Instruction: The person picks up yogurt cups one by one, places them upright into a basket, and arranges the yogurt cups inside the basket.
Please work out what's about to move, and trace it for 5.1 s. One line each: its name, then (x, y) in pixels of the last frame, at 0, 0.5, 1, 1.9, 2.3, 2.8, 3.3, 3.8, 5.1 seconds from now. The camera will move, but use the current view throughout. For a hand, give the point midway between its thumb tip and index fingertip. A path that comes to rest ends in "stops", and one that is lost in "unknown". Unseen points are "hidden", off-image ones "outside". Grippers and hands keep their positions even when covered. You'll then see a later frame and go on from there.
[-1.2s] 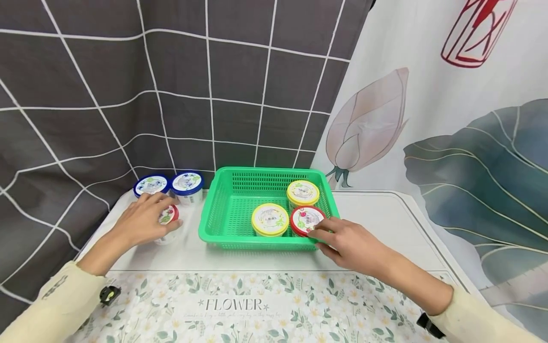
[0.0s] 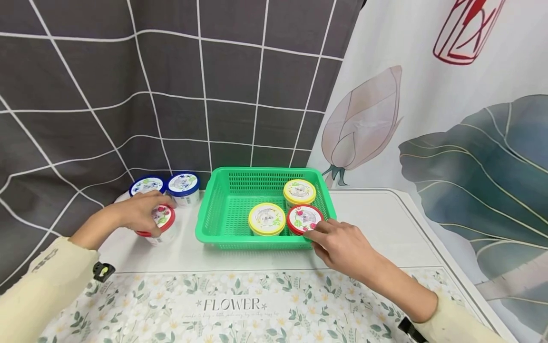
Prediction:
yogurt cup with red lid: (157, 224) (156, 224) (157, 223) (167, 210) (171, 209) (171, 199) (182, 191) (197, 193) (224, 215)
left hand: (168, 224) (167, 223) (165, 220) (177, 213) (179, 211) (179, 202) (189, 194) (206, 195) (237, 215)

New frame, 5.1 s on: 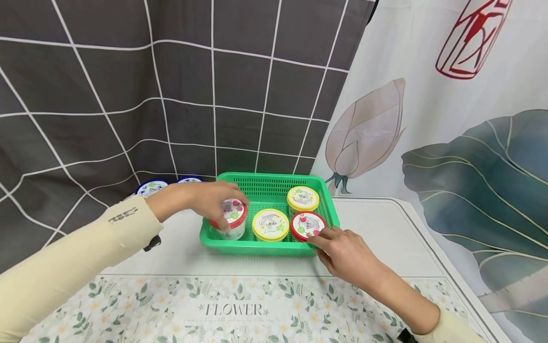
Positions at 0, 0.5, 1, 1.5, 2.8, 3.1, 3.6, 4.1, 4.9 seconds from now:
left hand: (242, 219) (245, 222) (247, 224) (249, 227) (251, 225) (247, 216) (235, 206) (218, 198) (188, 191)

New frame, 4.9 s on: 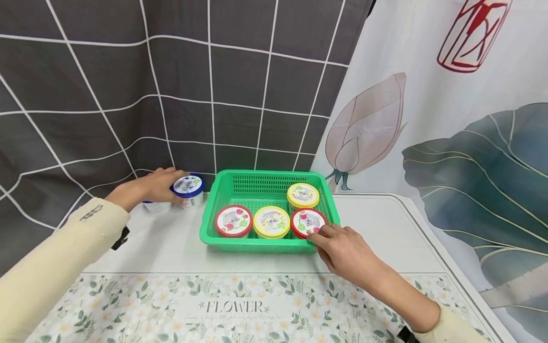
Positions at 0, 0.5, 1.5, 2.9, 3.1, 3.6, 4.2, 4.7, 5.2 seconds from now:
yogurt cup with blue lid: (154, 198) (156, 194) (157, 195) (153, 197) (154, 197) (156, 200) (154, 198) (155, 192) (158, 188)
left hand: (187, 190) (170, 192) (169, 192) (164, 191) (164, 191) (169, 196) (168, 191) (169, 185) (174, 181)

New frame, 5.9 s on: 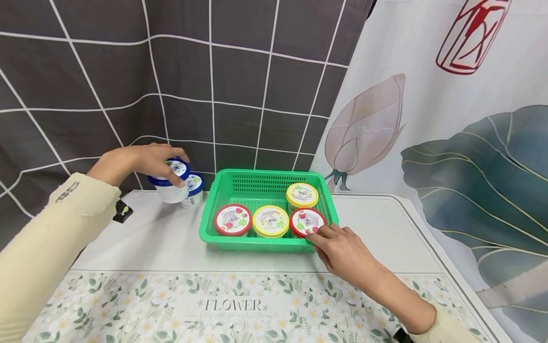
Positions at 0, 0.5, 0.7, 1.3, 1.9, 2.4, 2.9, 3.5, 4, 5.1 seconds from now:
yogurt cup with blue lid: (170, 180) (189, 176) (195, 177) (207, 175) (216, 172) (226, 173) (240, 177) (251, 185) (259, 187) (271, 193)
left hand: (186, 173) (205, 172) (211, 173) (223, 171) (232, 168) (244, 169) (257, 175) (268, 181) (277, 184) (288, 194)

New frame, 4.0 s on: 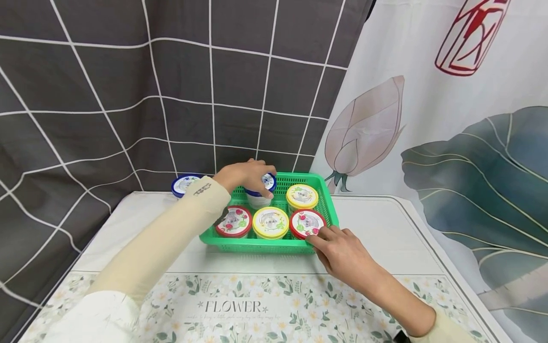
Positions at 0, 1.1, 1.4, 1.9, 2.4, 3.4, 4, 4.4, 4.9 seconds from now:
yogurt cup with blue lid: (259, 188) (271, 194) stops
left hand: (277, 185) (288, 195) (289, 195) (285, 196) (285, 197) (283, 193) (273, 186) (261, 184) (249, 180)

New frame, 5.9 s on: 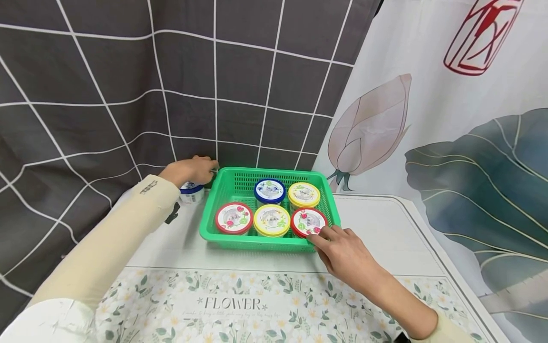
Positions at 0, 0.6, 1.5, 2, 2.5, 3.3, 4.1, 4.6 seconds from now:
yogurt cup with blue lid: (192, 190) (190, 187) (190, 188) (189, 188) (189, 189) (183, 190) (185, 181) (191, 174)
left hand: (218, 169) (206, 181) (203, 183) (203, 184) (203, 186) (199, 185) (203, 177) (209, 171)

